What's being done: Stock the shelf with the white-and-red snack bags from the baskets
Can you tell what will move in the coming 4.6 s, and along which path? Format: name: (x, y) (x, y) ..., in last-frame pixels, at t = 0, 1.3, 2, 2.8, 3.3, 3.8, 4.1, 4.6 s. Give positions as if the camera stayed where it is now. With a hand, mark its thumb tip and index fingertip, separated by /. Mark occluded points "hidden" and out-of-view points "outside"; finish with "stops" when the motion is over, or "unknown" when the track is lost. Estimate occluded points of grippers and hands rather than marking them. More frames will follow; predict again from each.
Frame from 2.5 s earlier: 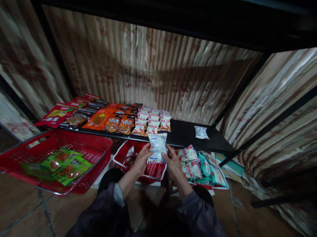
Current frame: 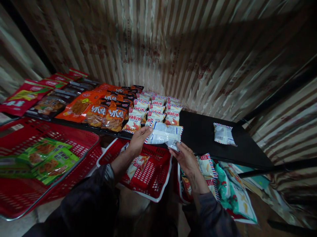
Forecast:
white-and-red snack bag: (165, 135) (157, 143) (158, 153) (179, 145) (182, 147) (175, 139) (167, 129) (158, 139)
left hand: (155, 129)/(154, 130) (149, 123)/(151, 128) (161, 134)/(159, 141) (170, 152)/(172, 151) (173, 156)/(175, 155) (169, 147)/(170, 142) (164, 139)/(163, 135) (152, 124)/(151, 123)
right hand: (177, 143)/(176, 141) (153, 158)/(154, 160) (171, 144)/(167, 144) (195, 139)/(191, 138) (197, 138)/(194, 138) (193, 137)/(185, 135) (175, 144)/(175, 143) (170, 149)/(170, 145)

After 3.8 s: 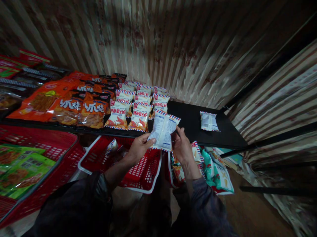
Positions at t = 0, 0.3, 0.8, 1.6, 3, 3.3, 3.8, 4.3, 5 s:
white-and-red snack bag: (163, 131) (154, 122) (146, 133) (150, 134) (143, 142) (148, 135) (159, 132) (155, 132) (153, 134)
left hand: (158, 140)/(159, 135) (152, 132)/(151, 128) (137, 117)/(137, 117) (139, 120)/(135, 121) (134, 123)/(132, 127) (130, 115)/(135, 121) (140, 124)/(138, 122) (140, 123)/(138, 125) (139, 124)/(137, 124)
right hand: (181, 128)/(173, 126) (163, 137)/(163, 135) (159, 142)/(159, 138) (166, 138)/(167, 140) (157, 153)/(149, 147) (164, 151)/(158, 141) (170, 144)/(169, 155) (166, 141)/(163, 141) (164, 144)/(160, 147)

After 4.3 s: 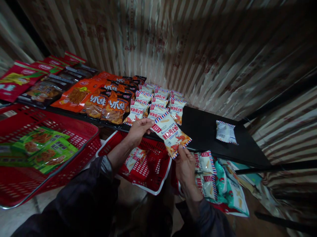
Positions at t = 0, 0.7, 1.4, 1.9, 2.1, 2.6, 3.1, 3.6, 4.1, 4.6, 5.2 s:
white-and-red snack bag: (170, 134) (167, 135) (160, 142) (160, 142) (161, 142) (175, 136) (175, 134) (177, 143) (189, 122) (178, 116) (176, 117)
left hand: (157, 123)/(155, 125) (156, 124)/(153, 124) (156, 126)/(153, 127) (158, 127)/(154, 127) (159, 127)/(154, 127) (165, 126)/(165, 125) (179, 136)/(175, 129) (179, 144)/(177, 138) (179, 129)/(176, 118) (173, 129)/(171, 115) (172, 132)/(171, 119)
right hand: (180, 144)/(176, 144) (177, 147)/(173, 150) (179, 143)/(177, 141) (177, 144)/(176, 143) (179, 143)/(177, 144) (189, 142)/(187, 143) (189, 142)/(187, 141) (186, 141)/(184, 140) (193, 124)/(191, 124) (184, 117)/(182, 118) (180, 119)/(179, 119)

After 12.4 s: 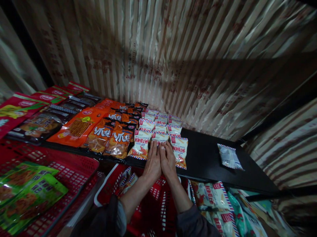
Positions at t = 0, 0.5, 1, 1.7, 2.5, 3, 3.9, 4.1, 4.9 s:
left hand: (162, 155)/(161, 144) (162, 152)/(162, 142) (161, 151)/(162, 143) (148, 151)/(147, 140) (147, 148)/(144, 137) (148, 146)/(142, 136) (149, 148)/(143, 136) (149, 148)/(143, 137) (121, 134)/(117, 127)
right hand: (162, 147)/(160, 143) (164, 147)/(162, 141) (164, 147)/(162, 141) (159, 149)/(158, 141) (159, 147)/(158, 140) (159, 147)/(158, 140) (159, 148)/(160, 140) (159, 148)/(160, 139) (133, 134)/(135, 127)

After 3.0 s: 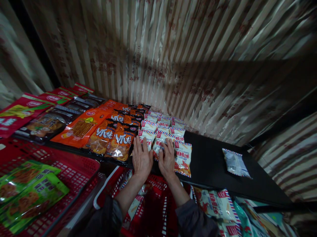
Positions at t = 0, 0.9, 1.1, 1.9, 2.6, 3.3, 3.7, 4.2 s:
left hand: (150, 149)/(145, 138) (151, 150)/(145, 139) (151, 151)/(145, 139) (123, 136)/(119, 128) (129, 135)/(124, 127) (129, 135)/(123, 126) (130, 134)/(125, 126) (134, 136)/(132, 128)
right hand: (161, 150)/(160, 143) (161, 151)/(163, 142) (162, 151)/(163, 142) (135, 136)/(137, 129) (140, 122)/(141, 118) (140, 118)/(138, 119) (137, 114)/(137, 114) (141, 111)/(141, 112)

